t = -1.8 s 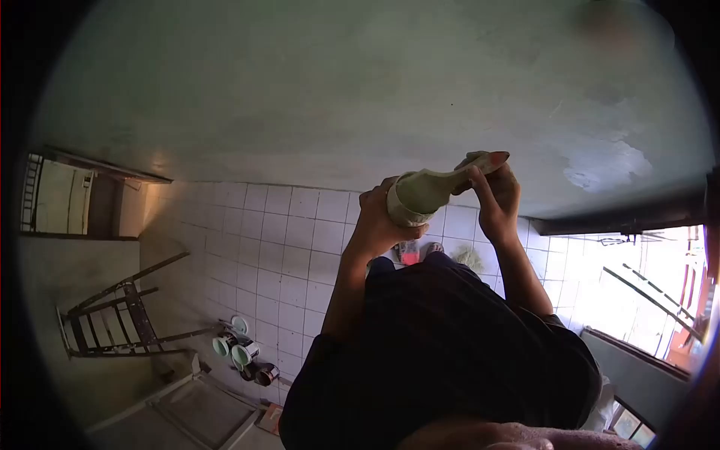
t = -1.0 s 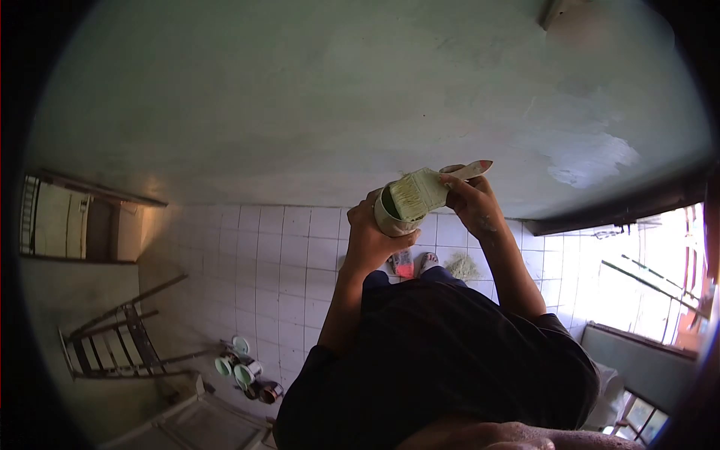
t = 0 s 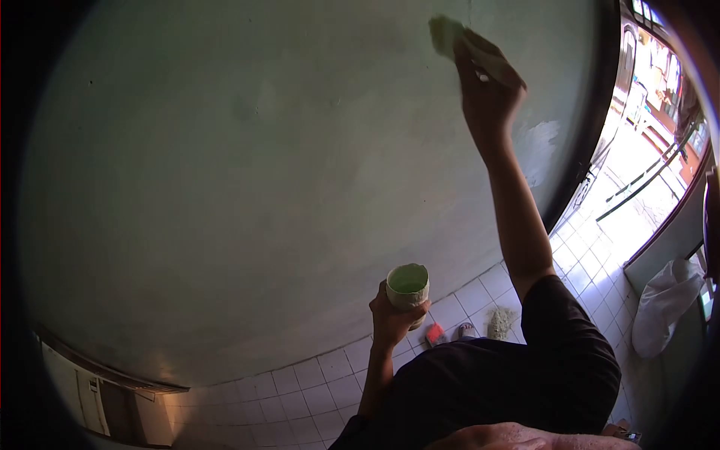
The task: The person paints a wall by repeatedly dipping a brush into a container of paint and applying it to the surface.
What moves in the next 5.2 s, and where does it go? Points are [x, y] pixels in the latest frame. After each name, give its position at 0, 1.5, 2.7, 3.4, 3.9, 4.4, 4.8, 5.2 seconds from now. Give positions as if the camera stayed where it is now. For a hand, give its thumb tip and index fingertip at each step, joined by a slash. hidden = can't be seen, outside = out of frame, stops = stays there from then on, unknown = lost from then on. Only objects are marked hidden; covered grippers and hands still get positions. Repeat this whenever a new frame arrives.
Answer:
small white paint container: [407, 288] [420, 277] [424, 279] [424, 280] [419, 283] [414, 285] [403, 293] [399, 295]
paint-covered flat brush: [459, 49] outside outside outside [427, 2] [261, 162] [462, 52] [272, 83]
left hand: [429, 301]/[404, 279] [441, 290]/[414, 267] [446, 294]/[419, 271] [445, 295]/[419, 270] [440, 298]/[413, 274] [436, 299]/[408, 277] [426, 306]/[398, 286] [420, 308]/[393, 287]
right hand: [454, 47]/[460, 33] outside outside outside outside [272, 173]/[259, 157] [443, 44]/[440, 47] [268, 80]/[266, 77]

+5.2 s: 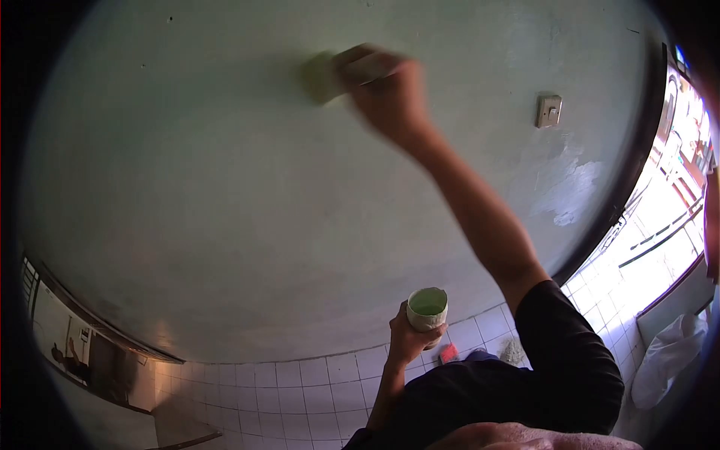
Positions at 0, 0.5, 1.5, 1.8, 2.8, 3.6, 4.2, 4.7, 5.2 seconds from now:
small white paint container: [426, 309] [404, 320] [401, 330] [401, 332] [445, 341] [502, 387] [490, 413] [477, 428] [483, 426]
paint-covered flat brush: [347, 73] [251, 62] [408, 3] outside [450, 261] [524, 381] [512, 420] [492, 440] [499, 435]
left hand: [445, 325]/[422, 301] [425, 336]/[401, 314] unknown
right hand: [343, 70]/[342, 66] [261, 75]/[251, 76] unknown

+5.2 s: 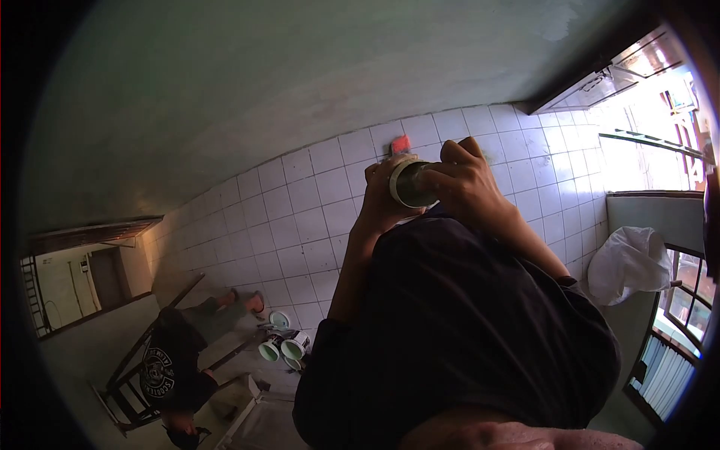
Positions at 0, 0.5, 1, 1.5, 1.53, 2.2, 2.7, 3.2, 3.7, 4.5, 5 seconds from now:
small white paint container: [412, 183] [417, 177] [423, 188] [419, 192] [418, 193] [411, 182] [410, 177] [406, 179] [396, 183] [366, 196] [380, 198]
paint-covered flat brush: [423, 183] [429, 177] [436, 193] [432, 196] [431, 196] [430, 178] [424, 179] [420, 177] [407, 182] [374, 192] [385, 197]
left hand: [424, 208]/[414, 160] [430, 205]/[422, 154] [432, 214]/[425, 164] [429, 217]/[421, 166] [429, 218]/[420, 167] [431, 206]/[416, 164] [425, 206]/[408, 152] [423, 202]/[412, 165] [409, 209]/[397, 171] [379, 220]/[361, 181] [388, 222]/[374, 182]
right hand: [431, 190]/[429, 185] [434, 184]/[432, 180] [442, 198]/[441, 195] [438, 197]/[438, 197] [439, 199]/[440, 199] [441, 187]/[444, 180] [439, 194]/[437, 185] [431, 183]/[432, 178] [417, 187]/[419, 181] [394, 184]/[397, 175] [400, 197]/[403, 189]

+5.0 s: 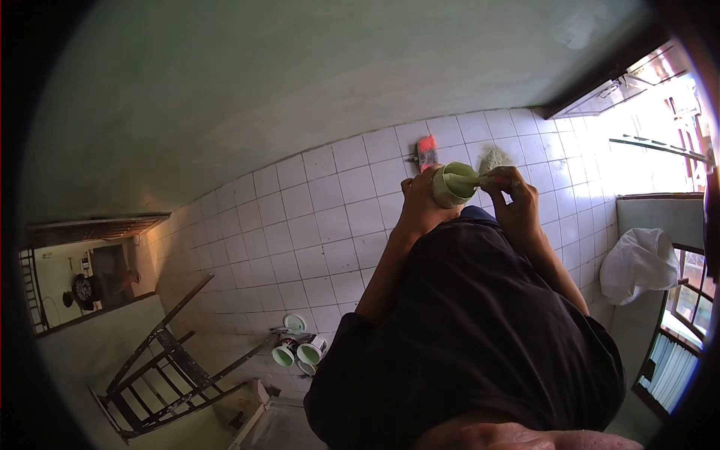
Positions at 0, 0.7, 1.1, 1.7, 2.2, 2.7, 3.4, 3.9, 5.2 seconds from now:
small white paint container: [453, 186] [495, 162] [534, 104] [547, 87] [542, 83] [532, 79] [523, 68] [514, 73] [508, 76]
paint-covered flat brush: [472, 182] [522, 152] [561, 93] [567, 85] [557, 78] [551, 73] [539, 61] [490, 52] [518, 44]
left hand: [461, 210]/[449, 169] [499, 184]/[492, 145] [544, 123]/[531, 96] [552, 102]/[544, 79] [553, 98]/[538, 77] [538, 94]/[527, 69] [535, 83]/[522, 62] [528, 87]/[511, 69] [523, 89]/[504, 71]
right hand: [487, 182]/[491, 174] [538, 152]/[534, 148] [570, 96]/[569, 94] [578, 96]/[576, 93] [567, 85]/[566, 82] [563, 82]/[560, 76] [541, 65]/[536, 66] [497, 59]/[494, 56] [516, 50]/[516, 48]

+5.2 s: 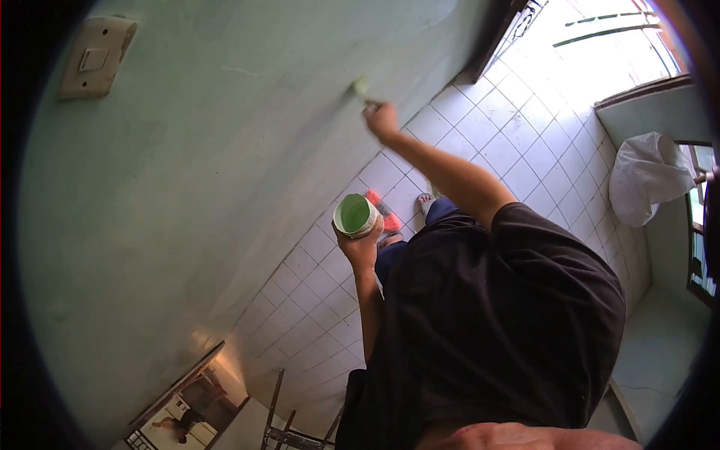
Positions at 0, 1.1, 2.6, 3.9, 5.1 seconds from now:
small white paint container: [356, 216] [358, 216] [356, 224] [349, 234] [288, 275]
paint-covered flat brush: [364, 94] [394, 61] [381, 45] [396, 41] [290, 215]
left hand: [381, 218]/[349, 208] [383, 220]/[352, 208] [381, 226]/[349, 215] [372, 236]/[342, 226] [307, 283]/[283, 268]
right hand: [365, 110]/[366, 102] [398, 73]/[397, 64] [378, 62]/[379, 55] [386, 61]/[391, 51] [294, 227]/[297, 212]

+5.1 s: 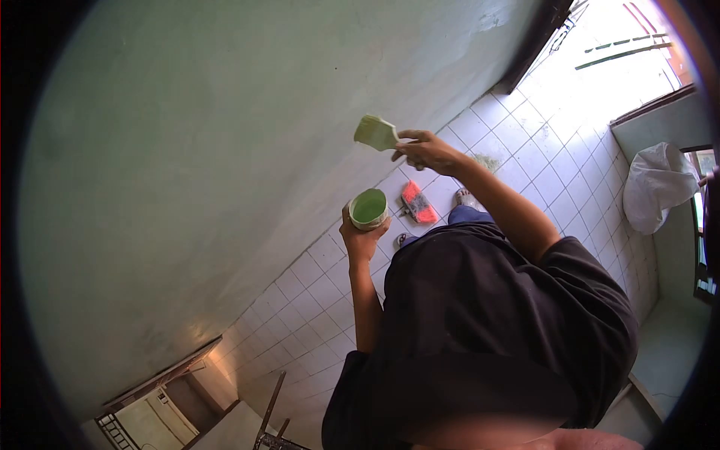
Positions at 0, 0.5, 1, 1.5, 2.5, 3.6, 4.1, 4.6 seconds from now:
small white paint container: [368, 209] [399, 188] [429, 194] [434, 184] [451, 182] [430, 178] stops
paint-covered flat brush: [388, 138] [438, 181] [440, 187] [447, 183] [466, 178] [445, 171] [453, 168] [450, 174]
left hand: [391, 219]/[363, 201] [414, 205]/[394, 174] [444, 216]/[426, 173] [450, 207]/[435, 164] [463, 210]/[453, 158] [448, 197]/[426, 160] [457, 195]/[433, 158] [454, 199]/[431, 162]
right hand: [396, 147]/[391, 141] [456, 186]/[450, 179] [456, 201]/[454, 196] [457, 199]/[450, 189] [479, 191]/[473, 182] [462, 181]/[457, 174] [472, 184]/[470, 169] [471, 192]/[469, 179]

